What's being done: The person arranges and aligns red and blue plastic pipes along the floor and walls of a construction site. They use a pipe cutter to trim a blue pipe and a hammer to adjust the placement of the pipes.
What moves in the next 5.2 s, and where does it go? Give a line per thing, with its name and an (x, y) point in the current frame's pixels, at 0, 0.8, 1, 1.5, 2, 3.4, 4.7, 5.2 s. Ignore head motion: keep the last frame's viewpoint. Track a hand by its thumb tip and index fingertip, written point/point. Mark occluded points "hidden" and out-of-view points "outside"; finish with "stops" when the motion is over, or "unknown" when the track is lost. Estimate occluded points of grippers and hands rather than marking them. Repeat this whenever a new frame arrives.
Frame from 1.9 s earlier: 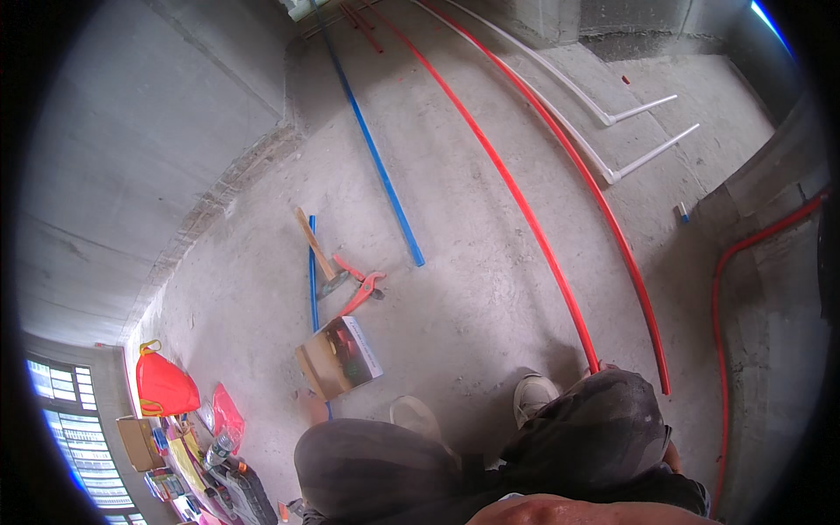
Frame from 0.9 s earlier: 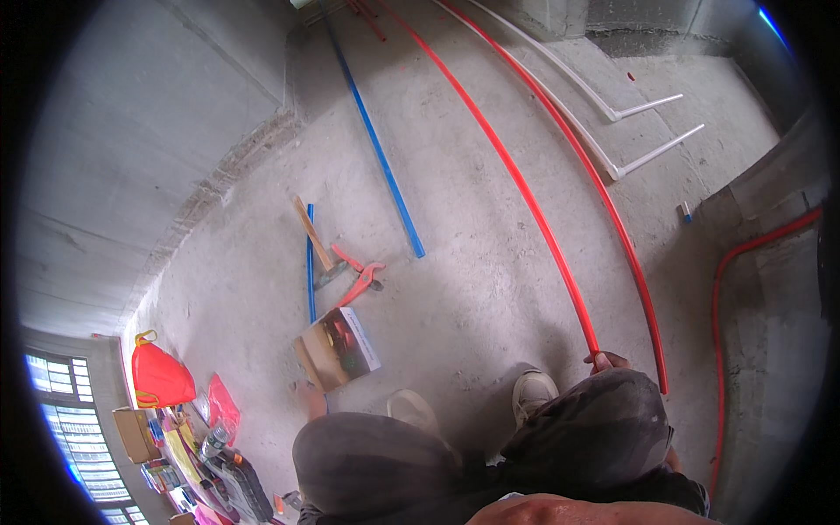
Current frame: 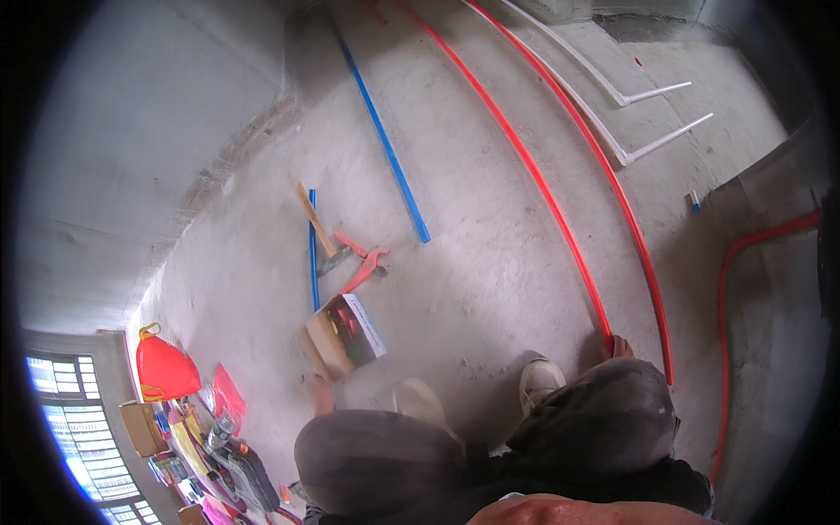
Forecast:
long red plastic pipe: (525, 157) (523, 152) (408, 82) stops
left hand: (318, 378)/(317, 377) (287, 364)/(268, 361) (257, 353)/(231, 347) (349, 366)/(359, 347) (322, 440)/(330, 426) outside outside (141, 453)/(151, 461)
right hand: (604, 352)/(613, 335) (608, 355)/(620, 337) (621, 349)/(631, 322) (532, 381)/(504, 352) (518, 448)/(524, 392) unknown

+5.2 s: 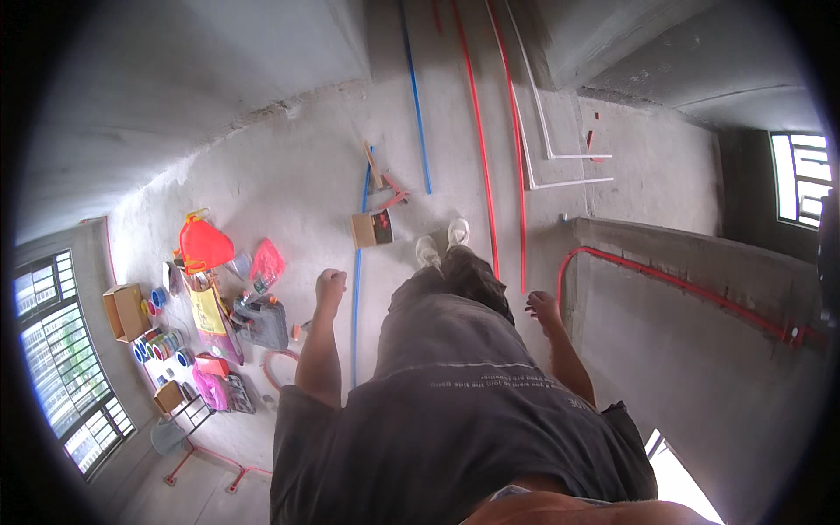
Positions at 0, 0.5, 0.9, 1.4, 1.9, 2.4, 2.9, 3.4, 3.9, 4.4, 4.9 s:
left hand: (346, 274)/(345, 277) (371, 221)/(369, 226) (394, 122)/(392, 124) (385, 20)/(382, 22) outside outside outside outside outside outside outside
right hand: (531, 296)/(528, 296) (542, 241)/(540, 246) (572, 108)/(570, 112) (555, 31)/(553, 36) outside outside outside outside outside outside unknown

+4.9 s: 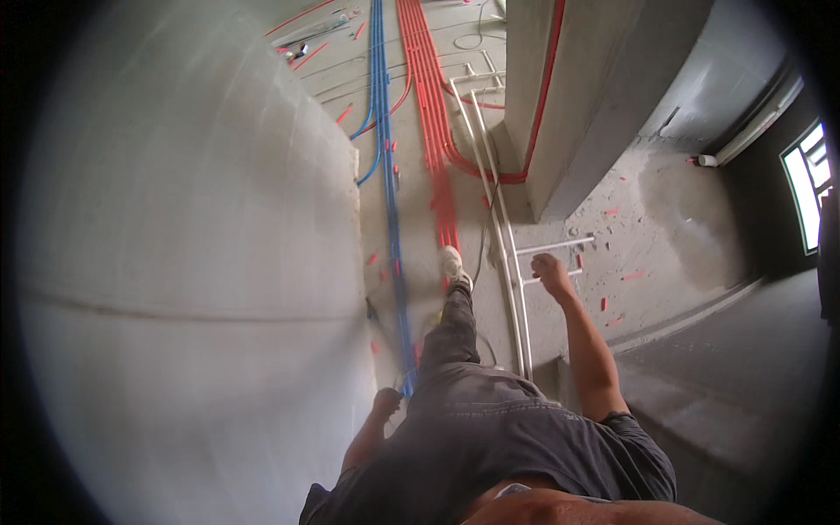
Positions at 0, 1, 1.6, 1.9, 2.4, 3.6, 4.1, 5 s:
left hand: (403, 396)/(399, 401) (370, 152)/(369, 153) (368, 46)/(368, 51) (359, 53)/(358, 58) (375, 41)/(378, 45) (388, 14)/(391, 14) (408, 18)/(409, 18) (420, 52)/(420, 51)
right hand: (534, 264)/(534, 264) (501, 96)/(501, 100) (482, 38)/(483, 41) (426, 16)/(428, 17) (356, 24)/(359, 24) (314, 40)/(315, 41) (323, 46)/(324, 47) (331, 99)/(331, 98)

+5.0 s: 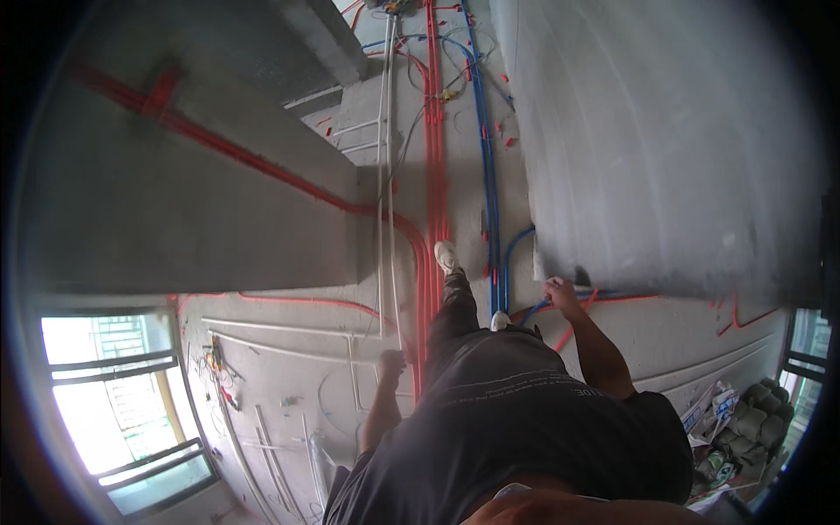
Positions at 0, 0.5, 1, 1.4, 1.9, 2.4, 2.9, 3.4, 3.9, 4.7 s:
left hand: (400, 352)/(402, 356) (375, 251)/(373, 252) (361, 169)/(360, 172) (360, 129)/(359, 131) (338, 48)/(338, 51) (373, 26)/(374, 27) outside outside outside outside
right hand: (545, 284)/(545, 290) (528, 236)/(531, 241) (490, 155)/(493, 159) (490, 56)/(492, 60) (451, 61)/(454, 67) (468, 21)/(471, 23) outside outside outside outside

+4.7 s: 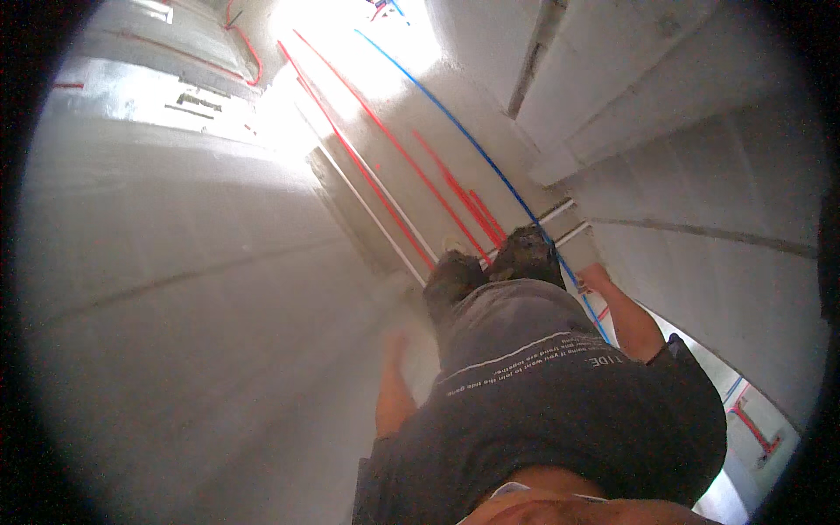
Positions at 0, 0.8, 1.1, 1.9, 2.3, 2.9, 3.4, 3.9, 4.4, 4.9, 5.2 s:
left hand: (404, 335)/(403, 332) (343, 155)/(341, 161) (384, 102)/(383, 105) (413, 79)/(410, 82) (416, 79)/(410, 79) (419, 76)/(411, 76) (419, 74)/(410, 76) (416, 72)/(405, 76) (417, 82)/(404, 81) (343, 147)/(339, 151) (327, 122)/(325, 127)
right hand: (577, 269)/(577, 275) (504, 166)/(509, 173) (494, 179)/(501, 185) (502, 180)/(510, 173) (506, 184)/(514, 177) (505, 189)/(512, 181) (502, 185)/(510, 177) (502, 179)/(511, 172) (500, 199)/(510, 196) (458, 225)/(469, 230) (436, 200)/(447, 205)

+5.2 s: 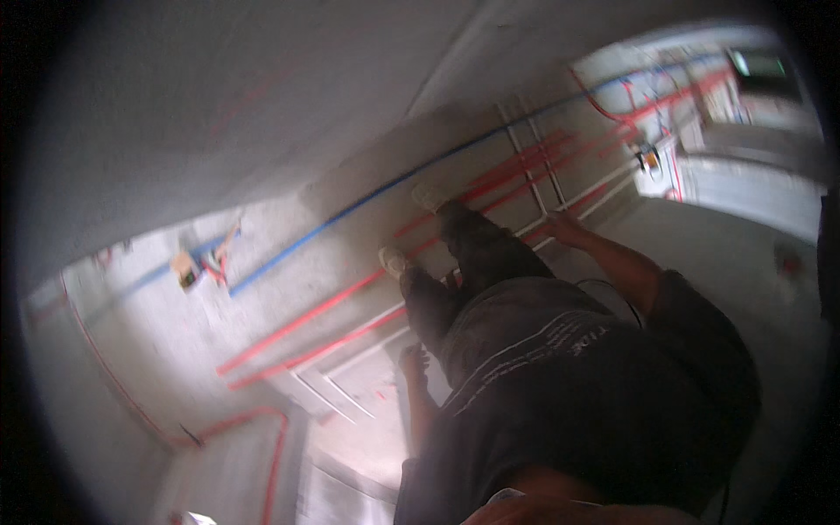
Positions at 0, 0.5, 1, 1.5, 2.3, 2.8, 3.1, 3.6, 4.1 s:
left hand: (415, 344)/(418, 346) (305, 339)/(309, 348) (406, 197)/(408, 203) (510, 188)/(505, 191) (638, 132)/(631, 131) (619, 123)/(618, 126) (668, 167)/(664, 170) (657, 179)/(654, 182) (658, 168)/(655, 171)
right hand: (543, 231)/(544, 221) (520, 304)/(521, 297) (534, 315)/(533, 314) (605, 266)/(597, 265) (654, 247)/(649, 249) (682, 203)/(678, 206) (677, 180)/(674, 183) (648, 162)/(650, 161) (660, 165)/(661, 164)

